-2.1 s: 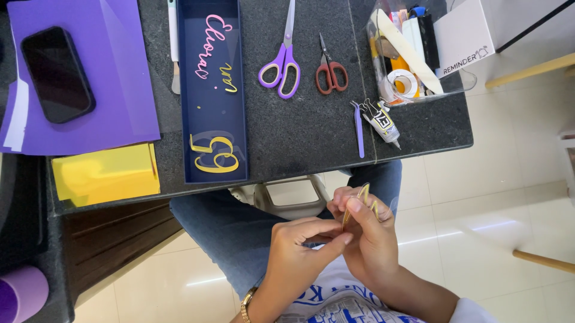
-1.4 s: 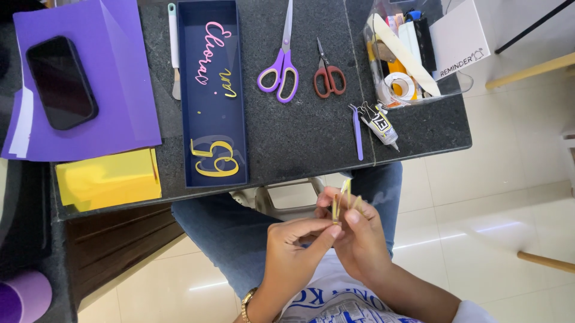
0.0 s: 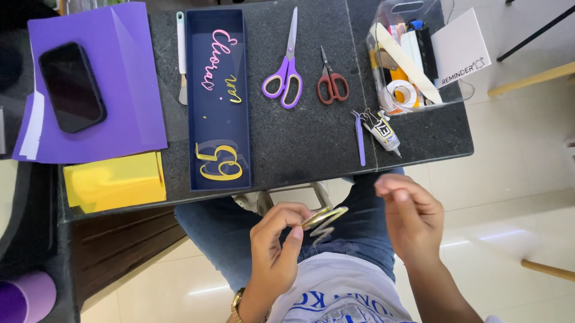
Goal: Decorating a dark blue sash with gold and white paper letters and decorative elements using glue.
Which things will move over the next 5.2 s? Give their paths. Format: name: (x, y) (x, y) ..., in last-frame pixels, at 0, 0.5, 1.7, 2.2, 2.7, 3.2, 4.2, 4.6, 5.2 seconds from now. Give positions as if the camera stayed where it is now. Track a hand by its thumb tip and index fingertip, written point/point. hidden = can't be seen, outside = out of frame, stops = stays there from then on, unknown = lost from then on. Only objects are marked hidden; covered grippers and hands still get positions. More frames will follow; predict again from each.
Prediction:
gold script letter cutout on clear backing: (325, 221) (325, 230) (322, 230) (317, 207) (313, 196) (326, 205) (373, 197) (376, 203) (360, 204)
left hand: (297, 224)/(304, 235) (311, 233)/(313, 237) (305, 237)/(311, 240) (288, 214)/(296, 218) (281, 206)/(285, 203) (298, 208)/(301, 206) (249, 211)/(250, 208) (265, 215)/(274, 230) (346, 212)/(351, 209)
right hand: (396, 195)/(387, 186) (332, 222)/(333, 223) (333, 221)/(332, 222) (359, 196)/(367, 195) (494, 165)/(473, 174) (343, 194)/(343, 197) (396, 179)/(392, 186) (395, 183)/(392, 191) (380, 194)/(378, 199)

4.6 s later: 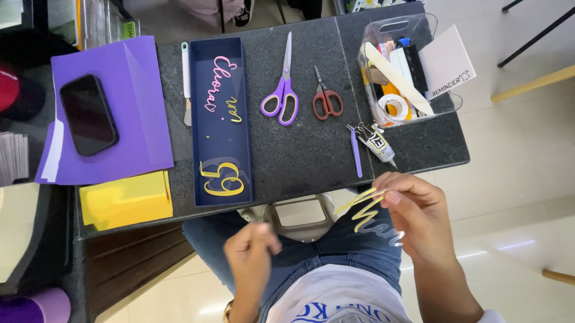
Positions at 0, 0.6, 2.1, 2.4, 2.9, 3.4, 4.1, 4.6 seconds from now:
gold script letter cutout on clear backing: (368, 213) (354, 214) (341, 215) (338, 213) (346, 221) (325, 194) (328, 195) (320, 200)
left hand: (265, 228)/(274, 242) (342, 222)/(347, 219) (333, 219)/(318, 189) (330, 218)/(315, 190) (331, 216)/(335, 206) (303, 198)/(311, 189) (305, 205)/(306, 197) (329, 208)/(304, 175)
right hand: (385, 193)/(383, 201) (372, 204)/(371, 209) (360, 199)/(358, 207) (359, 196)/(355, 206) (357, 201)/(354, 207) (394, 192)/(367, 190) (338, 213)/(336, 214) (337, 218)/(338, 225)

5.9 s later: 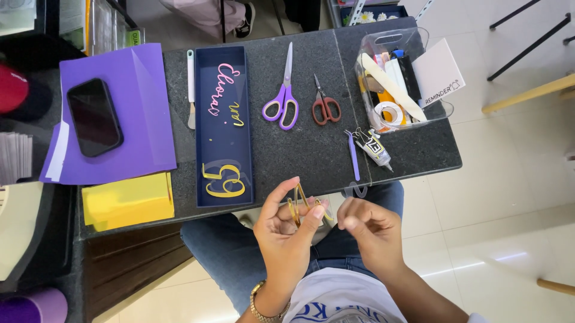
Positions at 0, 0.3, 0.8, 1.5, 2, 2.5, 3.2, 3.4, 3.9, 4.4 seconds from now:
gold script letter cutout on clear backing: (314, 206) (307, 201) (308, 191) (319, 194) (324, 195) (330, 203) (326, 210) (329, 210) (342, 256) (327, 191)
left hand: (320, 208)/(297, 180) (316, 207)/(296, 180) (303, 200)/(299, 182) (309, 211)/(312, 183) (312, 214)/(301, 173) (320, 222)/(304, 175) (336, 221)/(305, 176) (335, 222)/(307, 178) (329, 259)/(326, 270) (321, 218)/(321, 190)
right hand: (343, 220)/(357, 235) (334, 217)/(330, 212) (358, 205)/(347, 204) (347, 223)/(348, 221) (369, 211)/(359, 189) (350, 208)/(351, 211) (340, 211)/(339, 218) (343, 211)/(337, 208) (359, 244)/(367, 239) (347, 192)/(351, 182)

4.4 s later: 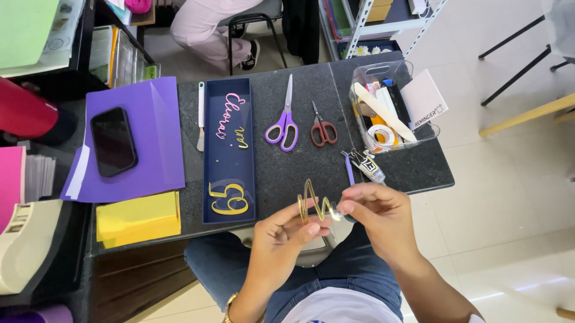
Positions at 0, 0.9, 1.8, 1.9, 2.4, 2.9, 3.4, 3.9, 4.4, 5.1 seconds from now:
gold script letter cutout on clear backing: (323, 205) (300, 191) stops
small red-handled scissors: (322, 128) (322, 128) (322, 128) (322, 128) (322, 128) (322, 128) (322, 128) (322, 128) (319, 125) (347, 139)
clear plastic piece: hidden hidden hidden hidden hidden hidden hidden (239, 114) (211, 115) (277, 202)
left hand: (317, 227)/(317, 202) (302, 229)/(285, 204) (294, 241)/(279, 261) (284, 242)/(269, 266) (232, 185)/(229, 195) (244, 117)/(241, 103) (243, 118)/(240, 107) (242, 112)/(231, 103) (217, 111)/(207, 104) (274, 195)/(250, 160)
right hand: (342, 205)/(345, 195) (309, 191)/(312, 186) (320, 196)/(321, 202) (321, 197)/(322, 203) (320, 195)/(319, 203) (321, 197)/(319, 203) (322, 196)/(321, 204) (322, 198)/(323, 205) (323, 127)/(327, 124) (346, 138)/(346, 122)

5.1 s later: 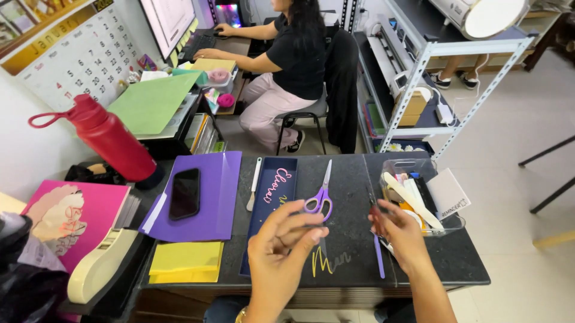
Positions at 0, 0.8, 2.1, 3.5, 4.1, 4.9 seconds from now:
small red-handled scissors: (377, 216) (387, 302) (388, 305) (381, 277) (369, 268) (383, 275)
clear plastic piece: (321, 240) (355, 246) (355, 250) (367, 232) (357, 233) (234, 206)
left hand: (319, 235)/(306, 206) (341, 247)/(348, 238) (339, 251)/(346, 239) (358, 230)/(364, 227) (349, 232)/(354, 230) (232, 206)/(231, 201)
right hand: (377, 215)/(378, 202) (376, 316)/(373, 276) (372, 317)/(375, 274) (371, 284)/(374, 261) (361, 270)/(361, 258) (380, 278)/(379, 262)

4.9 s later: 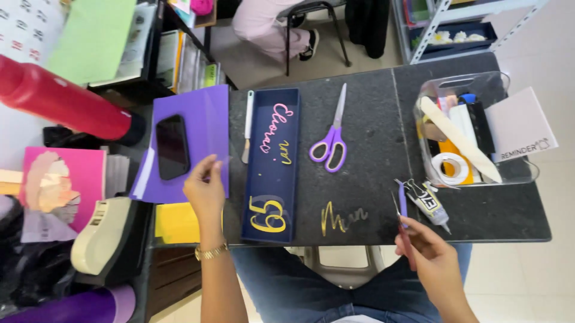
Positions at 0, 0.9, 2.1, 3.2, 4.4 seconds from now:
small red-handled scissors: (405, 237) (413, 242) (450, 261) (451, 278) (432, 285)
tiny clear plastic strip: hidden hidden hidden (416, 285) (406, 304)
left hand: (219, 165)/(217, 158) (330, 196)/(333, 184) (368, 193)/(365, 185) (420, 297)/(404, 266) (404, 309)/(403, 302)
right hand: (401, 240)/(401, 218) (423, 248)/(418, 234) (460, 268)/(454, 252) (443, 285)/(452, 260) (414, 287)/(436, 265)

